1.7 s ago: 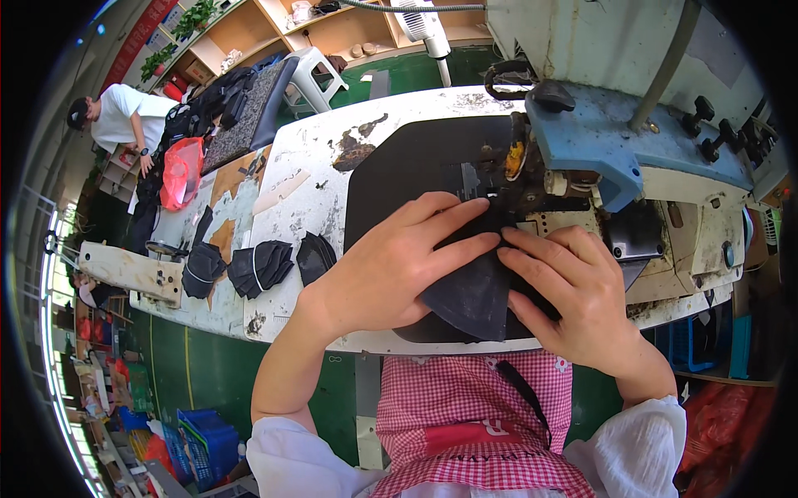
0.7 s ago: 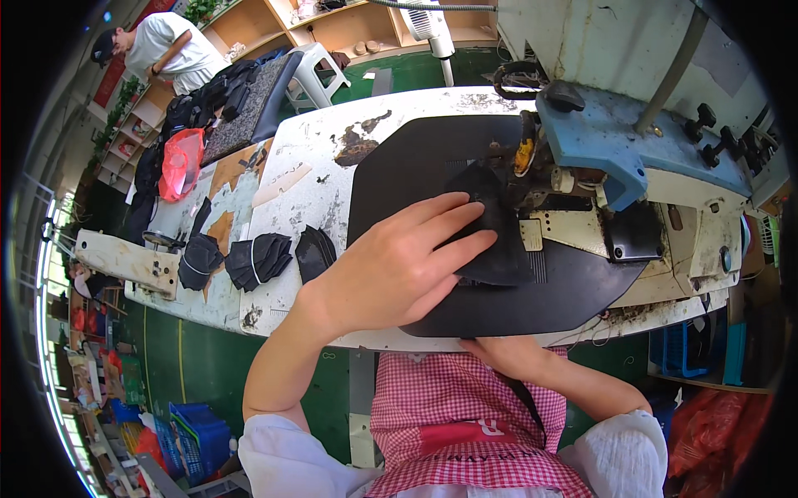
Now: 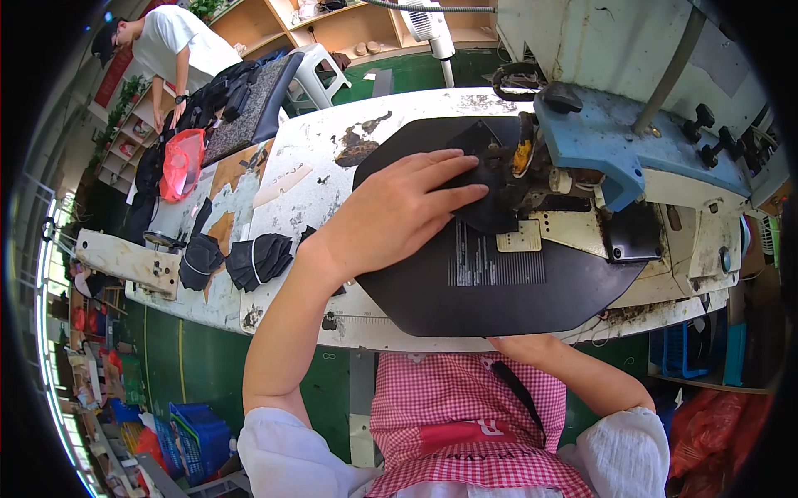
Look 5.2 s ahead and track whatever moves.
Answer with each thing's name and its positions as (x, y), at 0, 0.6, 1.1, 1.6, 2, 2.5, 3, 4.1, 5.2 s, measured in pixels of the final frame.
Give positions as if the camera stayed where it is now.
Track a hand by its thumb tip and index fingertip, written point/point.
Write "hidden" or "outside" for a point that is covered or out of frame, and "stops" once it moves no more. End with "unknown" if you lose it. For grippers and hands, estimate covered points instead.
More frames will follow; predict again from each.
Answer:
black leather piece: (481, 178) (313, 251) (316, 259) (316, 259) (316, 259) (316, 259) (316, 259) (316, 259) hidden
black leather piece: hidden hidden (480, 355) (487, 352) (513, 299) (487, 281) (471, 268) (495, 207) (322, 251)
left hand: (437, 215)/(481, 188) (309, 280)/(315, 247) (460, 368)/(467, 357) (477, 385)/(490, 362) (442, 282)/(486, 246) (432, 256)/(482, 229) (440, 272)/(491, 234) (441, 249)/(486, 219) (336, 301)/(328, 253)
right hand: (482, 329)/(472, 313) (483, 319)/(474, 304) (494, 338)/(477, 321) (528, 362)/(504, 344) (529, 312)/(508, 270) (519, 293)/(507, 259) (516, 290)/(514, 256) (484, 380)/(475, 355) (523, 319)/(509, 278)

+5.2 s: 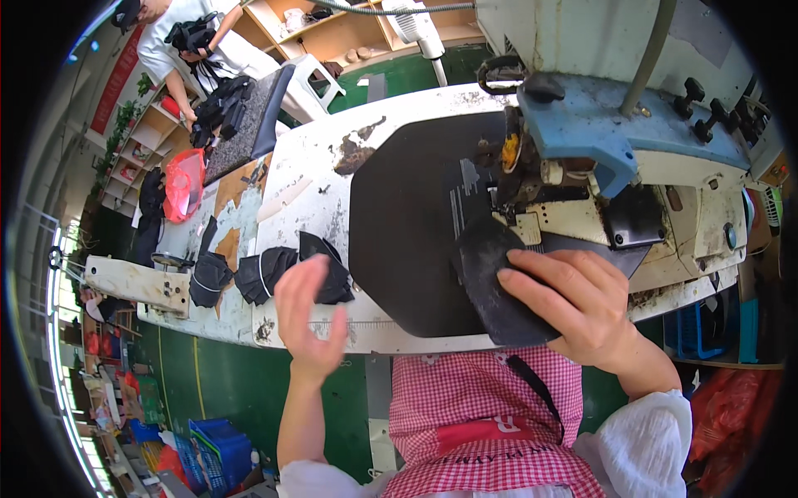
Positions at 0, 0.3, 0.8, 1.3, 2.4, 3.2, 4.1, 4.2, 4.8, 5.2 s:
black leather piece: (499, 284) (497, 292) (476, 280) (473, 265) (486, 196) (318, 261) stops
black leather piece: hidden hidden hidden hidden (530, 368) (511, 289) (478, 279) (477, 278) (482, 241) (491, 222)
left hand: (343, 310)/(331, 263) (442, 278)/(485, 237) (441, 267)/(478, 223) (438, 273)/(487, 235) (440, 241)/(479, 202) (309, 284)/(310, 250) (446, 277)/(485, 228) (444, 280)/(486, 231) (432, 265)/(486, 220) (444, 272)/(485, 232)
right hand: (529, 313)/(511, 273) (522, 303)/(507, 263) (520, 291)/(509, 255) (516, 296)/(514, 254) (543, 370)/(528, 354) (530, 309)/(513, 263) (521, 293)/(510, 247) (520, 293)/(511, 246) (462, 349)/(441, 343) (456, 321)/(444, 309)

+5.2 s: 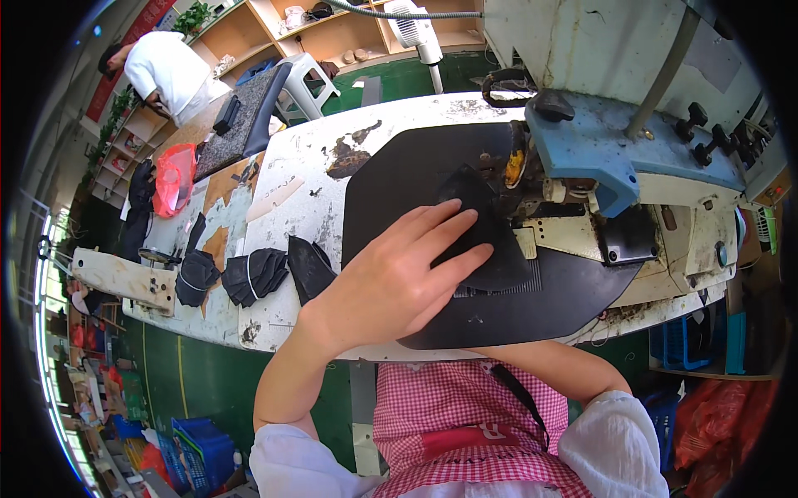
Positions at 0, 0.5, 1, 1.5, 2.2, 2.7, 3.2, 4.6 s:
black leather piece: (489, 234) (477, 196) (401, 159) (312, 265) stops
black leather piece: hidden hidden (403, 358) (496, 295) (477, 295) (482, 297) (483, 308) (450, 365)
left hand: (437, 281)/(480, 243) (433, 238)/(475, 211) (369, 166)/(394, 133) (380, 322)/(395, 270) (440, 294)/(476, 242) (443, 296)/(480, 245) (450, 319)/(481, 261) (426, 350)/(454, 326)
right hand: (445, 329)/(434, 316) (440, 330)/(431, 318) (433, 374)/(408, 374) (520, 339)/(494, 310) (518, 298)/(505, 267) (525, 300)/(507, 265) (522, 304)/(511, 277) (522, 304)/(522, 279)

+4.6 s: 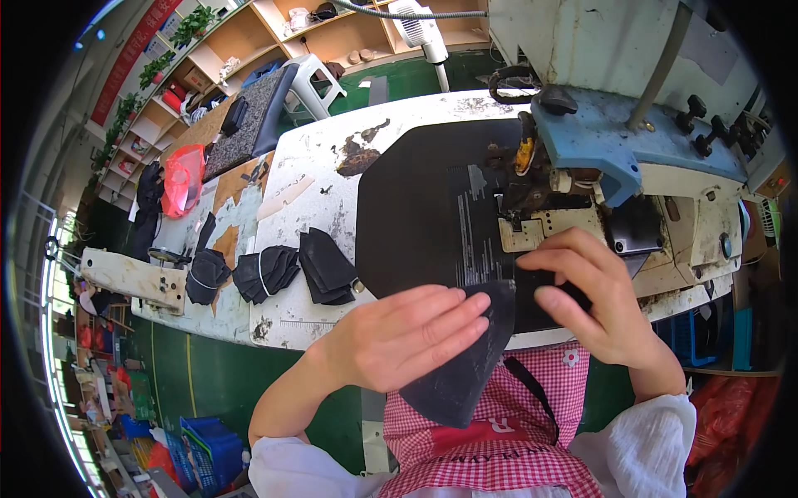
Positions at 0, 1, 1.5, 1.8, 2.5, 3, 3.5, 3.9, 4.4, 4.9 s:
black leather piece: (464, 357) (496, 291) (493, 290) (496, 288) (482, 269) (488, 249) (490, 221) (490, 186) (350, 147) (327, 259)
left hand: (440, 343)/(468, 318) (460, 291)/(489, 242) (459, 288)/(492, 237) (459, 299)/(498, 242) (437, 272)/(497, 223) (450, 271)/(493, 219) (437, 258)/(491, 229) (437, 216)/(483, 194) (323, 190)/(346, 156) (439, 350)/(449, 332)
right hand: (534, 296)/(534, 271) (536, 311)/(539, 278) (533, 294)/(517, 259) (533, 291)/(519, 257) (526, 292)/(523, 259) (523, 292)/(521, 262) (495, 394)/(488, 389) (449, 337)/(441, 321) (446, 336)/(441, 322) (459, 339)/(450, 329)

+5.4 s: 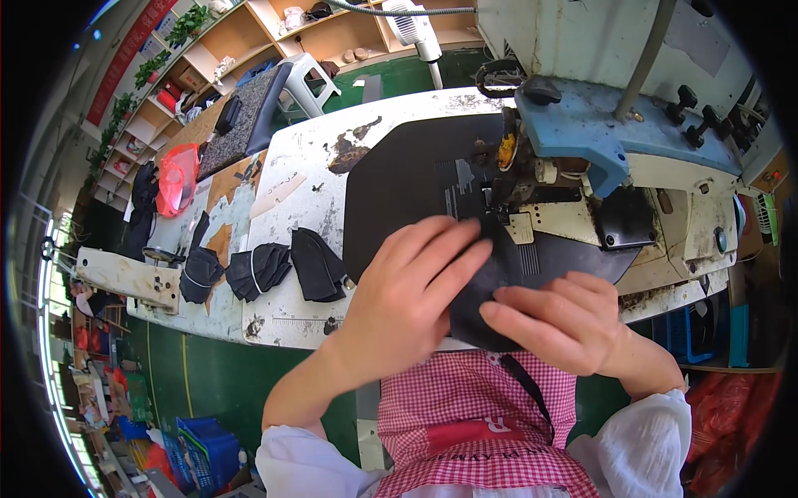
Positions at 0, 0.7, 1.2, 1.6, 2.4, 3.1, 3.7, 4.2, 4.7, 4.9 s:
black leather piece: (486, 289) (479, 280) (472, 283) (470, 265) (478, 223) (465, 172) (309, 261) stops
black leather piece: hidden hidden hidden hidden hidden hidden hidden (470, 331) (477, 286) (471, 282)
left hand: (443, 297)/(477, 258) (445, 278)/(473, 233) (433, 271)/(474, 236) (433, 270)/(477, 224) (427, 264)/(477, 222) (424, 212)/(468, 181) (328, 310)/(334, 280) (441, 377)/(450, 363) (436, 289)/(472, 235) (433, 280)/(473, 232)
right hand: (514, 316)/(492, 295) (519, 279)/(498, 239) (521, 290)/(497, 248) (514, 284)/(508, 247) (522, 277)/(515, 246) (446, 332)/(439, 315) (448, 316)/(439, 305) (497, 363)/(462, 360) (517, 284)/(500, 250) (515, 282)/(502, 250)

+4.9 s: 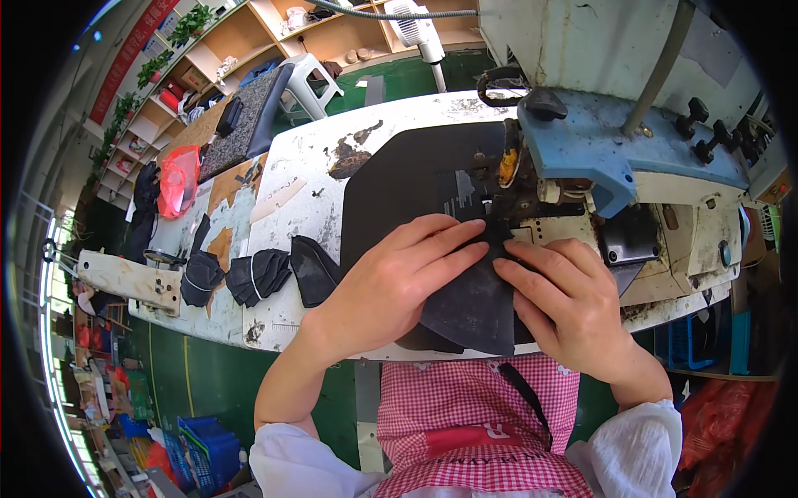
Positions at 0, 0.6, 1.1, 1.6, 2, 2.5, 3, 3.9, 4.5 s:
black leather piece: (474, 296) (471, 286) (477, 256) (481, 231) (477, 187) (309, 225) (309, 271) stops
black leather piece: hidden hidden hidden hidden hidden hidden (436, 433) (473, 292) (471, 269)
left hand: (436, 291)/(477, 244) (436, 294)/(479, 234) (447, 284)/(479, 221) (433, 277)/(477, 226) (432, 233)/(472, 187) (293, 256)/(308, 216) (446, 360)/(449, 340) (442, 290)/(477, 242) (425, 288)/(480, 253)
right hand: (518, 295)/(507, 264) (514, 298)/(511, 259) (513, 313)/(511, 281) (449, 342)/(443, 323) (446, 347)/(441, 327) (440, 335)/(430, 316) (474, 430)/(462, 431) (515, 299)/(503, 270) (515, 319)/(508, 299)

